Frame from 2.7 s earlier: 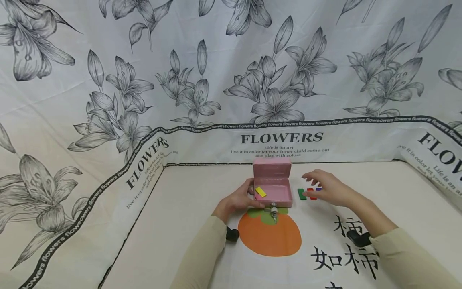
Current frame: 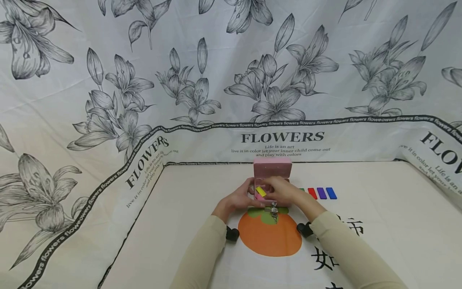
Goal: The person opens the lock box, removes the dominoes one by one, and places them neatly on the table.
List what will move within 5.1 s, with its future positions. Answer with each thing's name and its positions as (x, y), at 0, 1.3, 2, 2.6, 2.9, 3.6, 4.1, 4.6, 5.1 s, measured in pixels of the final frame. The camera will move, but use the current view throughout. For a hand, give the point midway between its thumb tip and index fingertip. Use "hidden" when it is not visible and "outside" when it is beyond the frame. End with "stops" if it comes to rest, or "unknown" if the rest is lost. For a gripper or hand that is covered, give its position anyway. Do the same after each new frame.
yellow domino: (261, 191) (261, 191) (261, 190) (261, 190) (262, 190) (267, 189) (271, 188) (277, 188) (283, 188)
right hand: (269, 191) (267, 191) (267, 190) (267, 192) (268, 192) (273, 190) (277, 189) (282, 188) (288, 189)

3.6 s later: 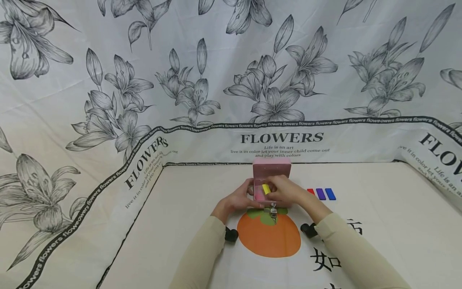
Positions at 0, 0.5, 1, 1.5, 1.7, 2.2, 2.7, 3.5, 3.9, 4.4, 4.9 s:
yellow domino: (266, 189) (271, 188) (276, 188) (282, 189) (285, 189) (294, 189) (304, 189) (320, 188) (327, 188) (336, 188) (340, 190)
right hand: (272, 190) (277, 189) (282, 189) (288, 189) (290, 189) (300, 191) (309, 190) (324, 190) (332, 189) (341, 189) (345, 191)

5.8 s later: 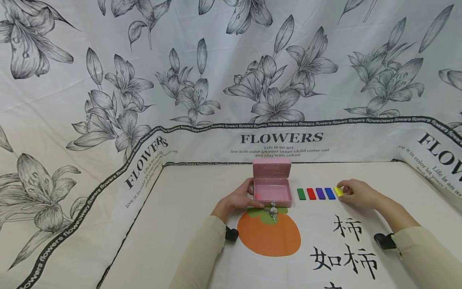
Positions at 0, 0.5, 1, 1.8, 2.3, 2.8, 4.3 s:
right hand: (344, 192) (345, 191) (345, 191) (322, 187) (307, 187) (297, 188) (270, 191)

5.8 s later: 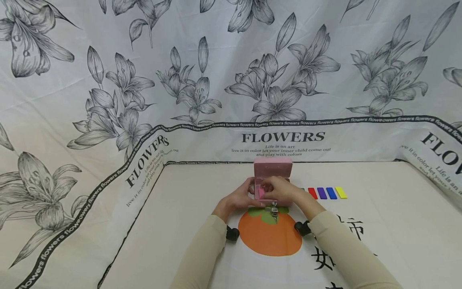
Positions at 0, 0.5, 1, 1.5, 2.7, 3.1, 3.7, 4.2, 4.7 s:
pink domino: (261, 193) (261, 192) (261, 192) (263, 191) (281, 189) (291, 189) (306, 191) (323, 192) (334, 191)
right hand: (268, 191) (267, 193) (268, 193) (268, 192) (286, 189) (294, 190) (310, 192) (326, 194) (337, 192)

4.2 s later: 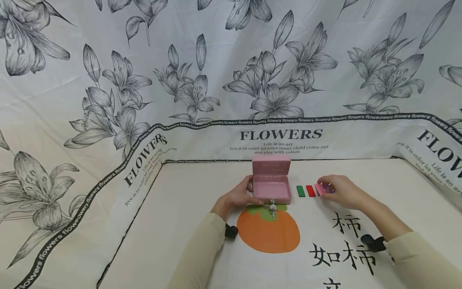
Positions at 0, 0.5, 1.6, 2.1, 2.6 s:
pink domino: (320, 189) (332, 189) (347, 186) stops
right hand: (324, 191) (335, 190) (352, 187) stops

